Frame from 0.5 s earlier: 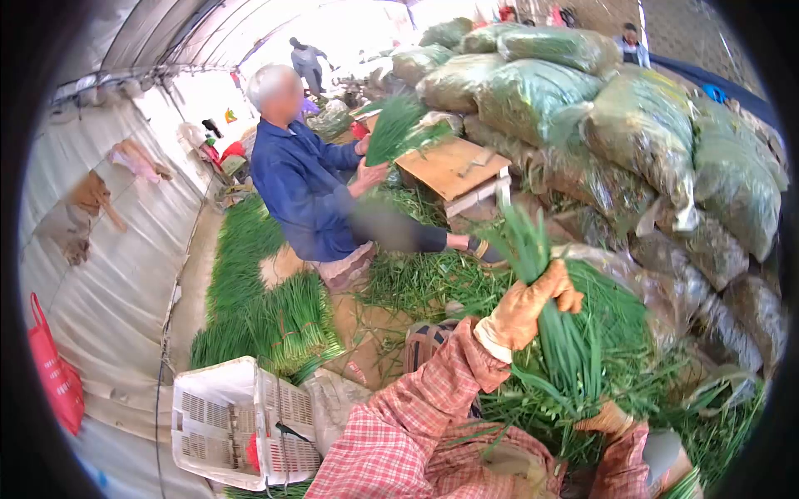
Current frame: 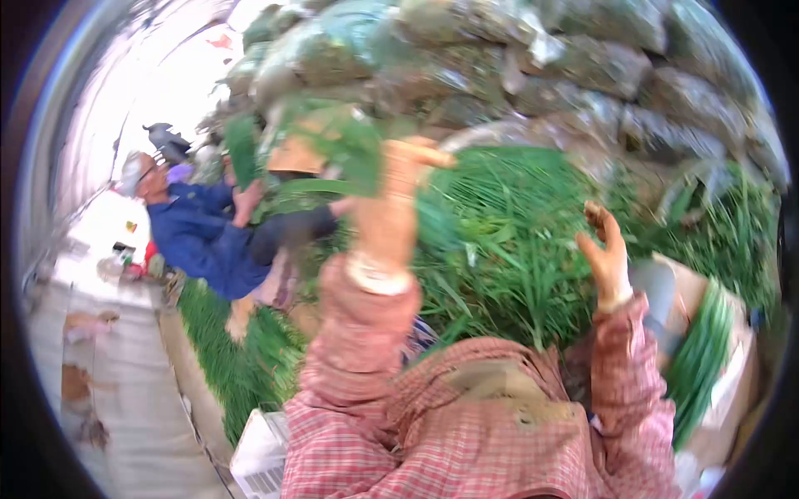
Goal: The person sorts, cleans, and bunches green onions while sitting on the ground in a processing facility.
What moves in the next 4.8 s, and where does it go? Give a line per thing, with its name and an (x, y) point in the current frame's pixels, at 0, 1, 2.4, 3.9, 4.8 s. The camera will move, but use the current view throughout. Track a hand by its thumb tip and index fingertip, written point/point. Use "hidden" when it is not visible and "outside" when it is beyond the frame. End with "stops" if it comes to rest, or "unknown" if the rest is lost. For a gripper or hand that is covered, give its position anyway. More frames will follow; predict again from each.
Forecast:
bunch of green onions: (427, 218) (347, 279) (366, 305) (362, 287) (376, 291)
left hand: (406, 147)/(437, 161) (258, 243)/(285, 258) (257, 300)/(269, 304) (270, 333)/(283, 336) (286, 347)/(297, 350)
right hand: (579, 242)/(592, 207) (471, 314)/(473, 291) (457, 271)/(457, 279) (542, 206)/(531, 235) (418, 342)/(411, 347)

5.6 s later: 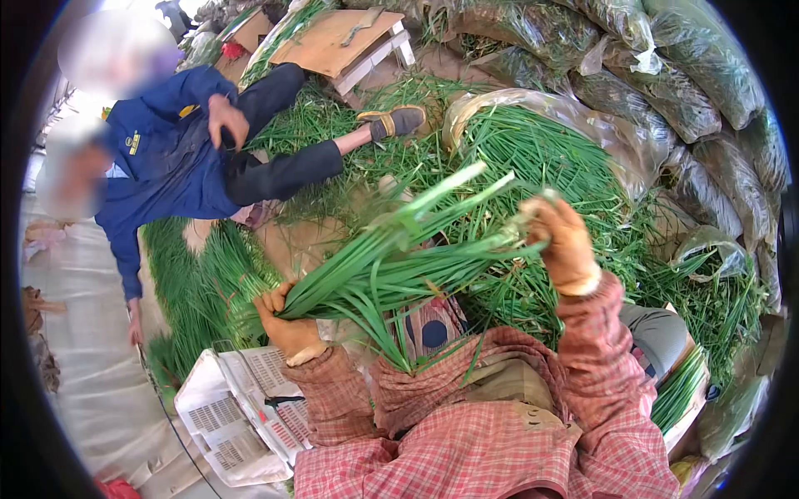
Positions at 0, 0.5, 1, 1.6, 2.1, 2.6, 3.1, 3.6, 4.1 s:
bunch of green onions: (387, 262) (374, 273) (380, 273) (391, 269) (387, 266) (387, 266) (396, 273) (391, 272) (374, 286)
left hand: (257, 297)/(273, 311) (242, 308)/(268, 321) (251, 300)/(268, 309) (304, 302)/(289, 304) (305, 316)/(293, 311) (305, 309)/(294, 305) (307, 301)/(295, 301) (261, 292)/(274, 304) (247, 296)/(264, 306)
right hand: (541, 206)/(531, 200) (531, 249)/(542, 204) (486, 459)/(470, 446) (558, 418)/(548, 411) (616, 285)/(623, 267) (576, 256)/(574, 256) (494, 266)/(486, 254) (593, 250)/(595, 255) (463, 276)/(467, 270)

